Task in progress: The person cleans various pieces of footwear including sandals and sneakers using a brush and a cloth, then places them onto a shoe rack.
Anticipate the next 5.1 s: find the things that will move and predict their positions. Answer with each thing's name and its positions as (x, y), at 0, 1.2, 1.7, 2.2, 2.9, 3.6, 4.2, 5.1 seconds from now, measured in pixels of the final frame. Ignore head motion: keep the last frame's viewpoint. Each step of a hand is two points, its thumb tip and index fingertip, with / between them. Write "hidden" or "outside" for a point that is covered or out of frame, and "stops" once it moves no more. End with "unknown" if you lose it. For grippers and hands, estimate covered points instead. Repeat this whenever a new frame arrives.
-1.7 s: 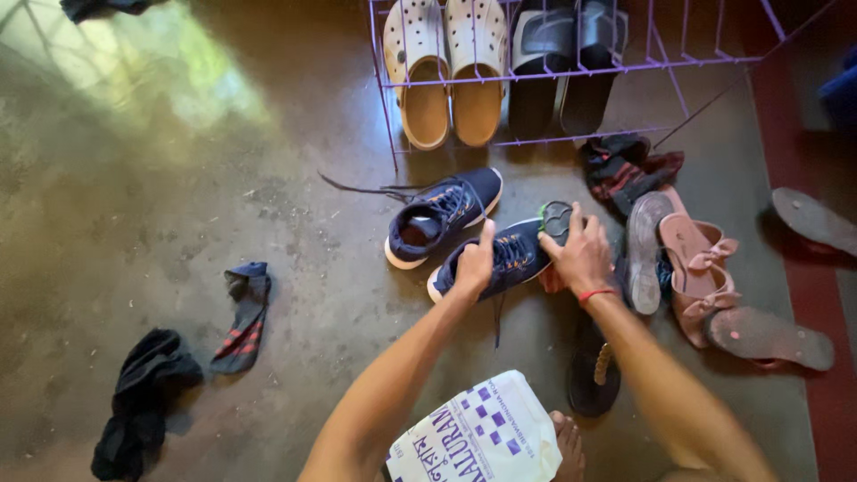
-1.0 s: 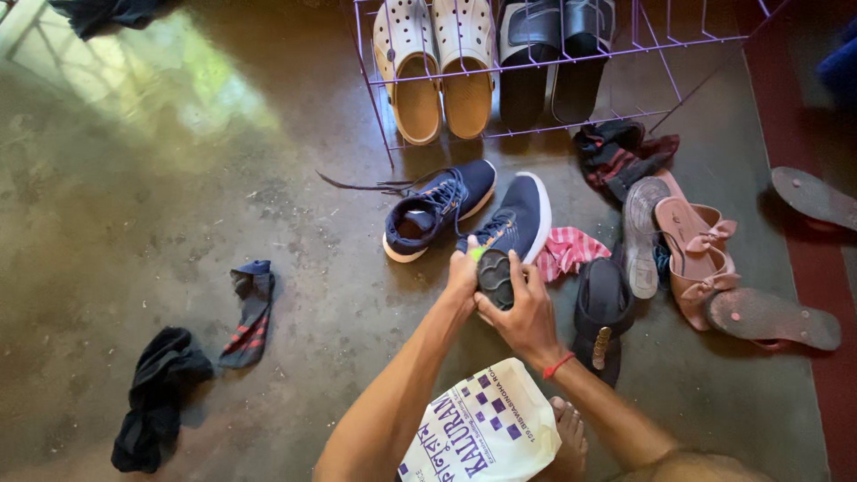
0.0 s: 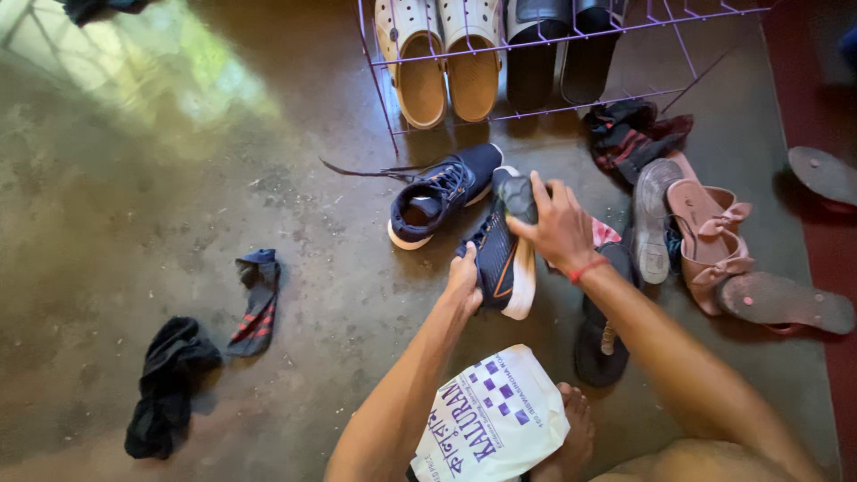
navy sneaker with white sole: (501, 252) (517, 248) (516, 253) (507, 242) (494, 190) (496, 167) (498, 159) (511, 206)
scrub brush with green bristles: (517, 198) (454, 263) (490, 226) (532, 214) (519, 161) (551, 148) (539, 123) (540, 174)
left hand: (470, 242)/(488, 244) (500, 272)/(494, 257) (498, 244)/(509, 247) (512, 246)/(519, 238) (495, 185)/(499, 190) (493, 160)/(493, 170) (499, 151)/(501, 158) (506, 207)/(517, 212)
right hand: (510, 222)/(535, 173) (466, 279)/(439, 250) (495, 250)/(476, 214) (538, 231)/(521, 194) (527, 173)/(506, 134) (548, 158)/(536, 118) (544, 140)/(530, 99) (540, 192)/(533, 148)

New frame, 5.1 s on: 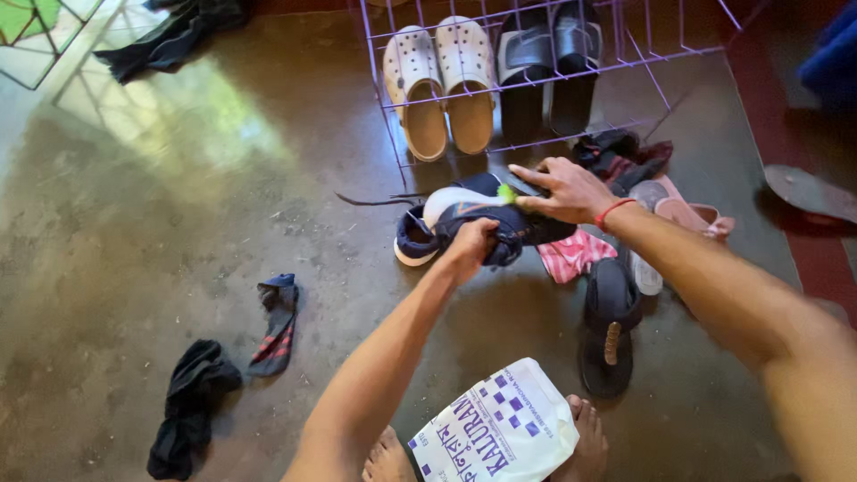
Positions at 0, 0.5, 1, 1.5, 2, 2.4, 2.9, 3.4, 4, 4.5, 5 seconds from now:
navy sneaker with white sole: (498, 222) (496, 258) (485, 256) (483, 246) (487, 248) (493, 235) (496, 259) (511, 264) (509, 260) (502, 269) (478, 231)
scrub brush with green bristles: (520, 189) (483, 225) (501, 217) (496, 217) (506, 202) (486, 267) (508, 203) (409, 292) (534, 218) (535, 180) (500, 182)
left hand: (493, 223)/(504, 227) (479, 242)/(490, 235) (503, 272)/(487, 251) (480, 242)/(473, 246) (463, 237)/(470, 238) (470, 234)/(475, 237) (477, 257)/(479, 270) (486, 276)/(484, 285) (497, 260)/(491, 245) (485, 226)/(483, 244) (452, 197)/(467, 203)
right hand: (520, 204)/(512, 167) (482, 236)/(485, 204) (503, 234)/(501, 198) (490, 238)/(508, 198) (496, 220)/(522, 182) (480, 284)/(492, 238) (515, 216)/(503, 184) (425, 307)/(397, 286) (544, 237)/(523, 204) (535, 176)/(527, 154) (504, 194)/(479, 161)

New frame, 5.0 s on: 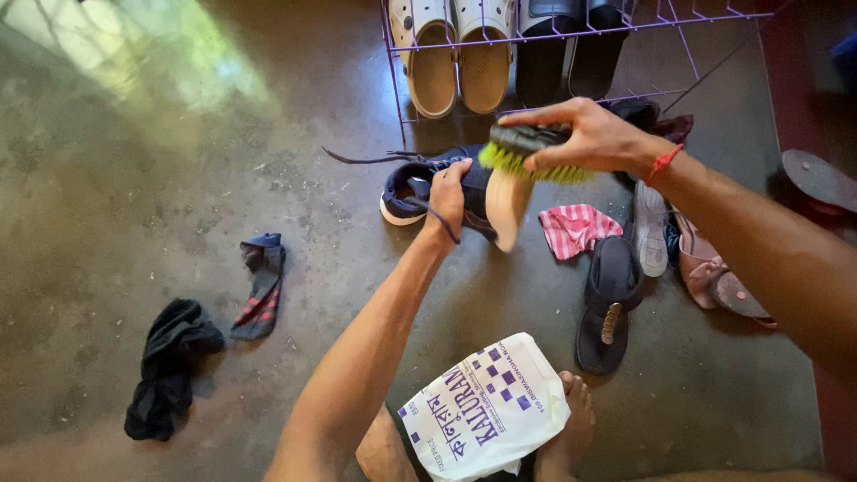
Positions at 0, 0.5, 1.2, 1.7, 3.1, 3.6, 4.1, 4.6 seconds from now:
navy sneaker with white sole: (490, 201) (491, 211) (447, 239) (466, 264) (477, 229) (470, 244) (472, 231) (471, 233)
scrub brush with green bristles: (536, 153) (514, 168) (484, 196) (540, 219) (535, 301) stops
pink checked cloth: (576, 229) (576, 229) (576, 229) (576, 229) (419, 241) (505, 191) (513, 241) (490, 213)
left hand: (464, 160)/(480, 169) (476, 174)/(481, 200) (419, 204)/(418, 234) (459, 305)/(446, 289) (429, 237)/(446, 225) (439, 236)/(467, 235) (442, 222)/(472, 220) (444, 222)/(468, 218)
right hand: (532, 165)/(505, 123) (515, 183)/(496, 142) (486, 211)/(482, 171) (524, 223)/(526, 189) (429, 233)/(433, 228) (521, 200)/(507, 194) (502, 222)/(509, 235) (478, 230)/(460, 222)

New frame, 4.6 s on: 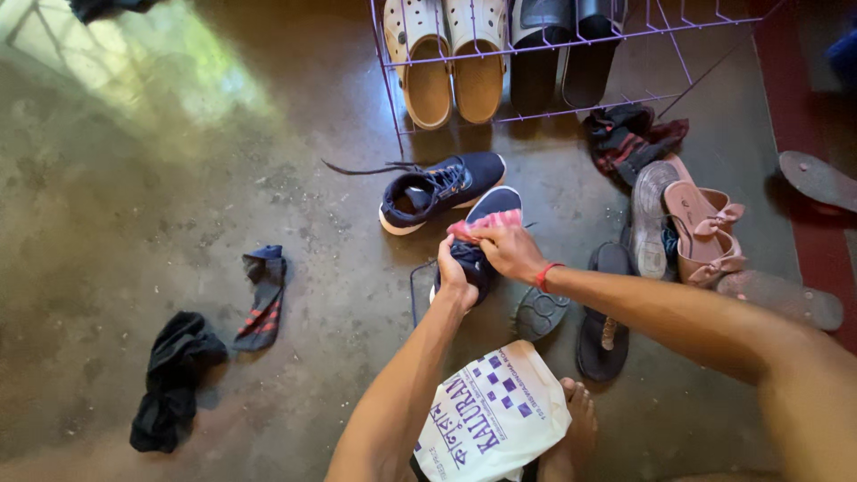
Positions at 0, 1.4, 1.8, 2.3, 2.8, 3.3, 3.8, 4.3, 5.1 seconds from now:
navy sneaker with white sole: (477, 244) (513, 243) (491, 249) (499, 228) (501, 215) (525, 216) (524, 210) (535, 197) (523, 191)
pink checked cloth: (485, 225) (444, 285) (503, 195) (494, 193) (528, 148) (553, 248) (558, 205) (572, 156) (557, 171)
left hand: (450, 234)/(474, 229) (521, 273)/(523, 276) (521, 272)/(511, 280) (529, 251)/(529, 255) (506, 222)/(512, 220) (498, 212)/(523, 199) (495, 201)/(515, 190) (505, 190)/(528, 180) (483, 169)/(518, 164)
right hand: (483, 241)/(465, 233) (452, 289)/(456, 288) (502, 199)/(517, 190) (506, 194)/(508, 187) (540, 149)/(545, 147) (558, 245)/(553, 241) (561, 210)/(555, 214) (583, 161)/(580, 159) (567, 173)/(566, 171)

